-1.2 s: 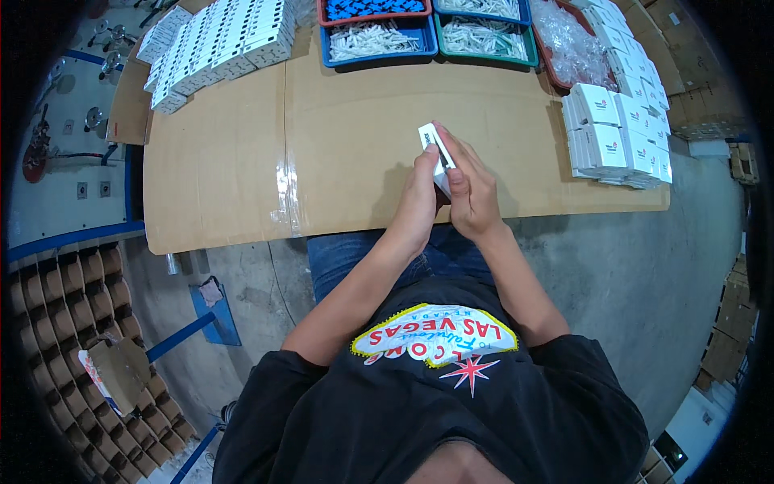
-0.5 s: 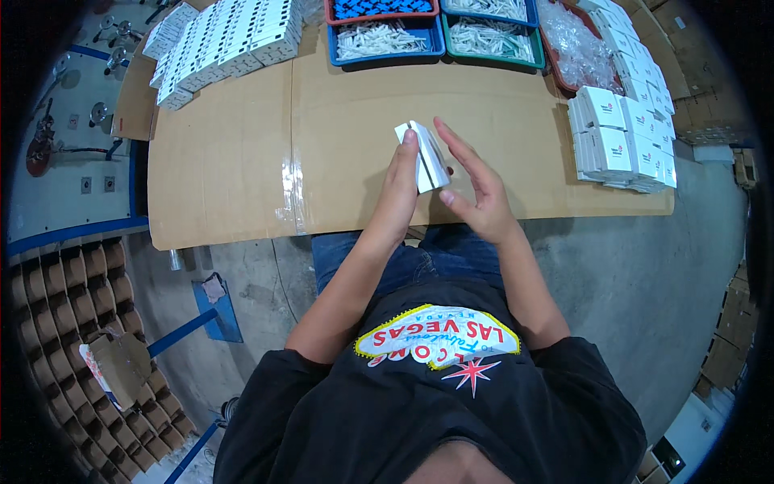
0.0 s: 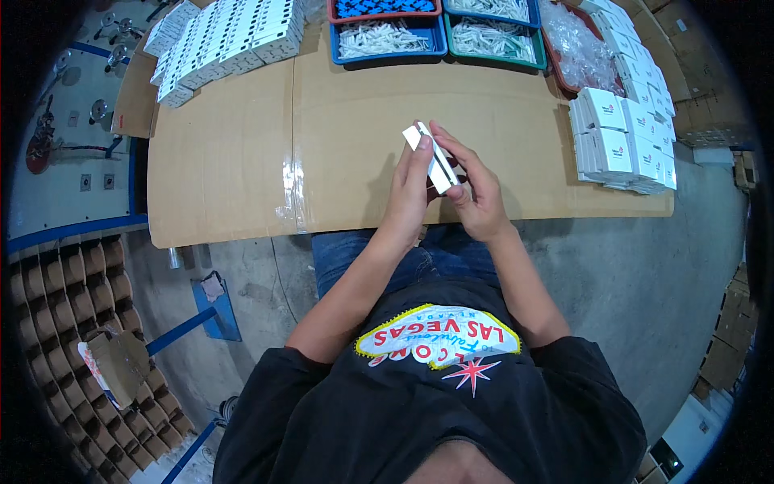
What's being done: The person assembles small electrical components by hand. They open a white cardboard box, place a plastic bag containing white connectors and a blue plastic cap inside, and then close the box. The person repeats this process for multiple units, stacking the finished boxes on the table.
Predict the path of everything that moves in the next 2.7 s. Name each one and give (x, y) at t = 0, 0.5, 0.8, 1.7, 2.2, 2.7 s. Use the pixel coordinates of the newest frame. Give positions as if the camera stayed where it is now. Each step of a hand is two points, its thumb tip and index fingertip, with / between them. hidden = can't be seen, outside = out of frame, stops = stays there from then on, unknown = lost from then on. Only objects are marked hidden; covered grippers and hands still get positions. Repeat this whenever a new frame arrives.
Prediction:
small white cardboard box: (432, 159) (432, 161) (433, 159) (414, 161) (417, 163) (419, 167)
left hand: (420, 137)/(437, 134) (417, 144)/(440, 144) (418, 143)/(439, 146) (404, 142)/(431, 153) stops
right hand: (446, 191)/(440, 136) (463, 182)/(438, 136) (464, 171)/(433, 141) (429, 186)/(424, 150) stops

